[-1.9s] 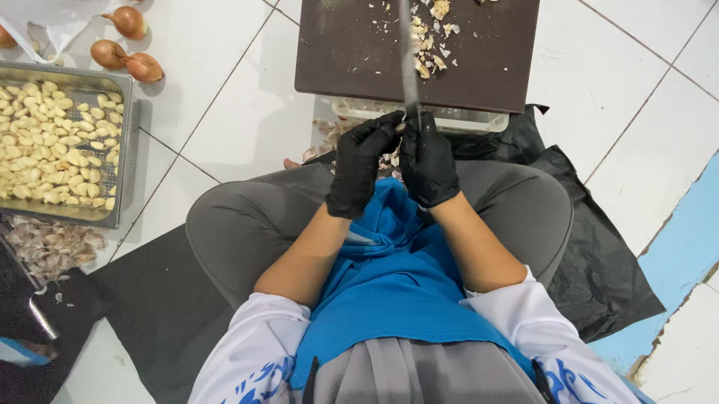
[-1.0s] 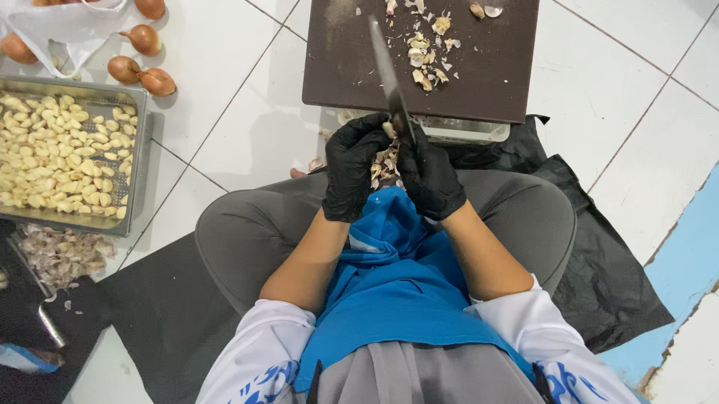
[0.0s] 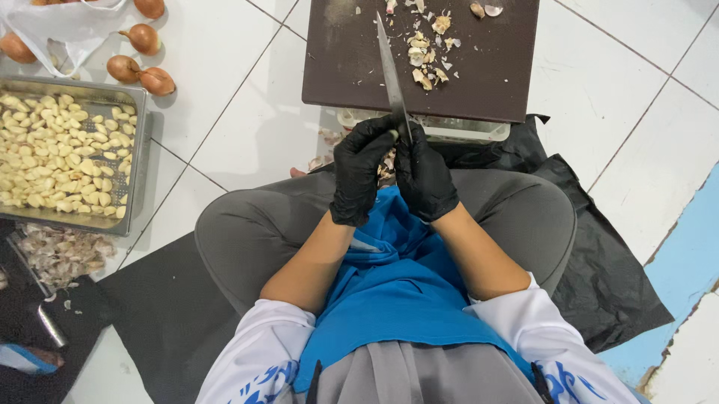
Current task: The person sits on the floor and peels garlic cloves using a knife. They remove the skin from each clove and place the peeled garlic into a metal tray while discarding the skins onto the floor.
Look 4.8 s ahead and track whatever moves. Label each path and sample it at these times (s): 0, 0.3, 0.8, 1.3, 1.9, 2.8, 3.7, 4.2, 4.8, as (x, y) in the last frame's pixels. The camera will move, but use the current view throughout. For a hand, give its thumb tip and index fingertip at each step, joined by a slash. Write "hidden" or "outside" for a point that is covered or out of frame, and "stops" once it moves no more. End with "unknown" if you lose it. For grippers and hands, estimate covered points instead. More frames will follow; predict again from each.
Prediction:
large knife with white handle: (398, 107) (398, 106) (398, 106) (386, 115) (382, 117) (394, 109) (387, 116) (464, 94) (524, 92)
small pale garlic clove: (393, 135) (395, 134) (386, 126) (386, 127) (382, 127) (388, 128) (351, 123) hidden hidden
left hand: (388, 139)/(390, 123) (391, 138)/(392, 121) (383, 133)/(383, 113) (381, 131)/(382, 114) (384, 136)/(384, 119) (384, 136)/(386, 120) (336, 120)/(341, 110) (37, 88)/(45, 68) (467, 30)/(478, 11)
right hand: (400, 151)/(406, 121) (401, 145)/(405, 120) (403, 150)/(407, 118) (397, 154)/(396, 120) (397, 158)/(395, 120) (401, 151)/(401, 122) (390, 141)/(392, 134) (455, 114)/(456, 88) (507, 104)/(499, 95)

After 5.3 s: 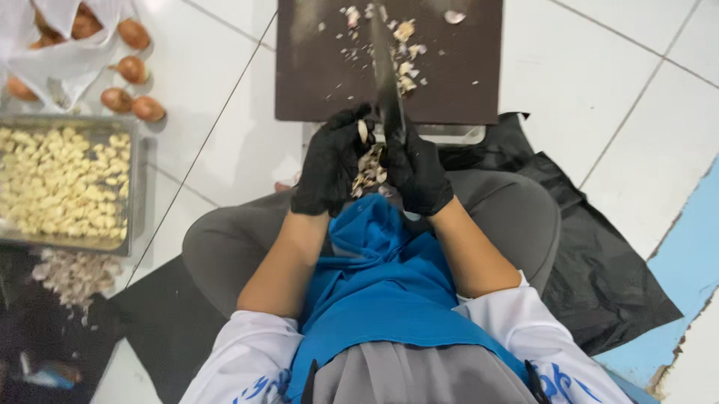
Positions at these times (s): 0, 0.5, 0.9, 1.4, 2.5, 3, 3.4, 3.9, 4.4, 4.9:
large knife with white handle: (390, 105) (352, 128) (354, 129) (368, 124) (379, 115) (391, 114) (360, 130) (376, 120) (365, 123) (372, 113)
plump garlic clove: (363, 131) (338, 152) (340, 151) hidden hidden (346, 153) (349, 154) (356, 154) (348, 148) (338, 142)
left hand: (359, 127)/(367, 108) (344, 152)/(345, 137) (345, 154)/(343, 142) (352, 157)/(354, 148) (362, 153)/(366, 140) (354, 151)/(361, 139) (352, 154)/(355, 146) (356, 146)/(361, 141) (355, 153)/(366, 145) (349, 145)/(351, 126)
right hand: (394, 146)/(392, 119) (365, 168)/(363, 135) (366, 170)/(367, 134) (368, 158)/(367, 145) (376, 142)/(372, 142) (388, 144)/(385, 133) (367, 167)/(367, 140) (373, 153)/(373, 141) (369, 159)/(370, 155) (376, 153)/(376, 143)

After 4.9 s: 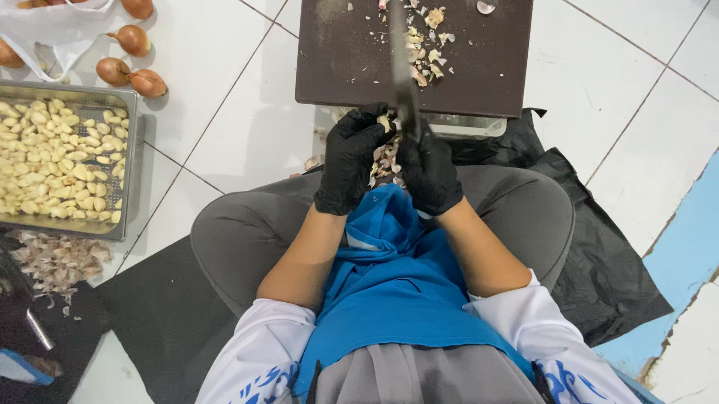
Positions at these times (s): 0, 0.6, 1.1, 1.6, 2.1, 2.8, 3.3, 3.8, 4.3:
large knife with white handle: (406, 98) (394, 103) (392, 104) (394, 105) (397, 105) (391, 107) stops
right hand: (407, 139)/(406, 129) (398, 149)/(401, 117) (397, 144)/(398, 120) (398, 148)/(400, 117) (399, 143)/(398, 120) (397, 148)/(400, 118) (399, 147)/(403, 113) (397, 155)/(395, 118) (398, 153)/(397, 119)

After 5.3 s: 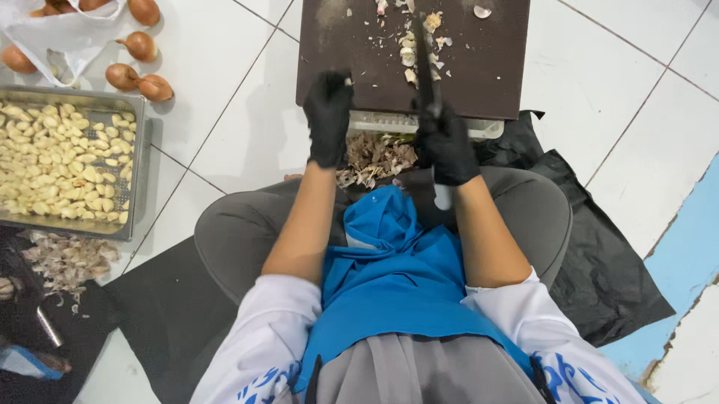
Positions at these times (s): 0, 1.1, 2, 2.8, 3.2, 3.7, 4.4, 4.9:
large knife with white handle: (428, 95) (485, 92) (484, 81) (472, 78) (476, 80) (477, 80) (440, 81) (405, 102)
small pinkish garlic clove: hidden hidden hidden hidden hidden hidden (410, 95) (396, 129)
left hand: (347, 89)/(345, 75) (422, 31)/(427, 8) (354, 68)/(359, 58) (276, 45)/(280, 29) (413, 52)/(414, 45) (399, 55)/(408, 35) (405, 98)/(411, 82) (385, 131)/(391, 115)
right hand: (424, 118)/(418, 114) (477, 96)/(479, 74) (478, 97)/(489, 65) (480, 95)/(480, 68) (475, 97)/(470, 72) (463, 103)/(465, 72) (431, 127)/(425, 108) (405, 148)/(408, 120)

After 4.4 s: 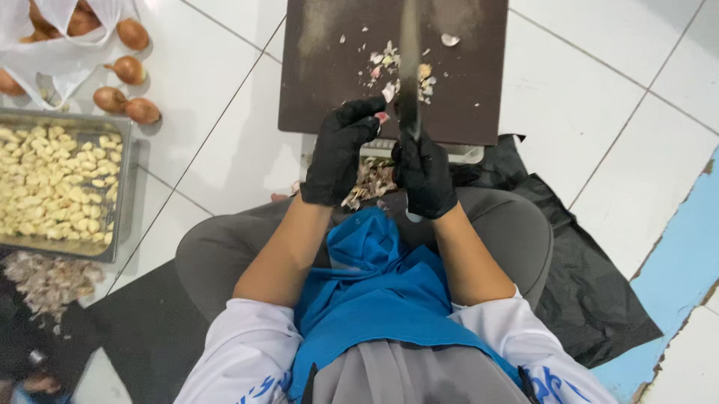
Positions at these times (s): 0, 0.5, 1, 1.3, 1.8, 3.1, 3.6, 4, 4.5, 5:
large knife with white handle: (409, 103) (376, 123) (380, 123) (389, 125) (398, 125) (390, 120) (400, 120) (375, 127) stops
small pinkish garlic clove: (381, 117) (366, 148) (369, 149) (373, 152) (378, 156) (378, 155) (375, 153) (366, 147) (369, 149) (365, 145)
left hand: (376, 119)/(382, 105) (356, 151)/(361, 136) (357, 154)/(361, 137) (364, 161)/(369, 145) (373, 159)/(375, 144) (367, 159)/(372, 148) (367, 158)/(373, 139) (364, 155)/(365, 135) (364, 153)/(366, 136) (360, 151)/(360, 133)
right hand: (403, 145)/(397, 128) (377, 166)/(379, 140) (381, 163)/(379, 145) (375, 161)/(374, 152) (388, 147)/(380, 156) (382, 158)/(383, 143) (384, 157)/(398, 139) (376, 171)/(378, 145) (379, 160)/(383, 137) (375, 169)/(379, 140)

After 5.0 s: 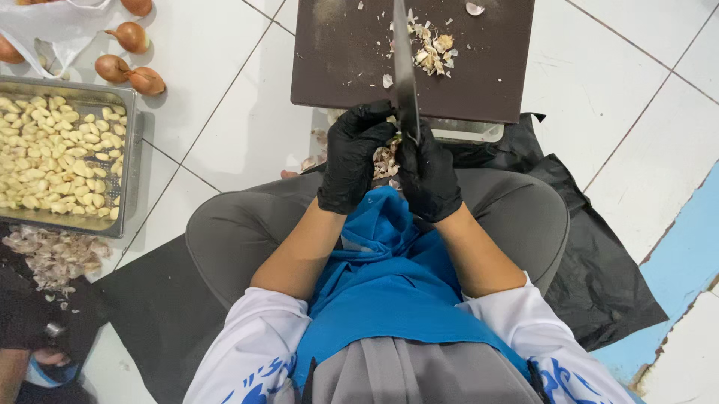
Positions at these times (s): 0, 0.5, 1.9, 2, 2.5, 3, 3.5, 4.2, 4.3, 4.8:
large knife with white handle: (407, 98) (401, 98) (407, 97) (394, 100) (395, 100) (401, 97) (416, 97) (398, 99) (396, 100) (366, 138)
small pinkish garlic clove: (392, 120) (393, 121) (388, 118) (388, 118) (389, 119) (392, 124) (389, 118) (392, 122) (390, 128) (179, 103)
left hand: (387, 127)/(388, 108) (389, 129)/(389, 111) (386, 124)/(390, 106) (386, 123)/(388, 106) (385, 125)/(390, 109) (390, 128)/(389, 109) (385, 120)/(390, 102) (383, 123)/(390, 114) (379, 126)/(386, 118) (171, 111)/(174, 96)
right hand: (403, 146)/(409, 115) (401, 148)/(408, 116) (404, 142)/(409, 113) (400, 143)/(403, 113) (398, 142)/(403, 115) (398, 147)/(407, 113) (406, 132)/(402, 124) (400, 144)/(405, 115) (397, 143)/(402, 116) (379, 159)/(381, 153)

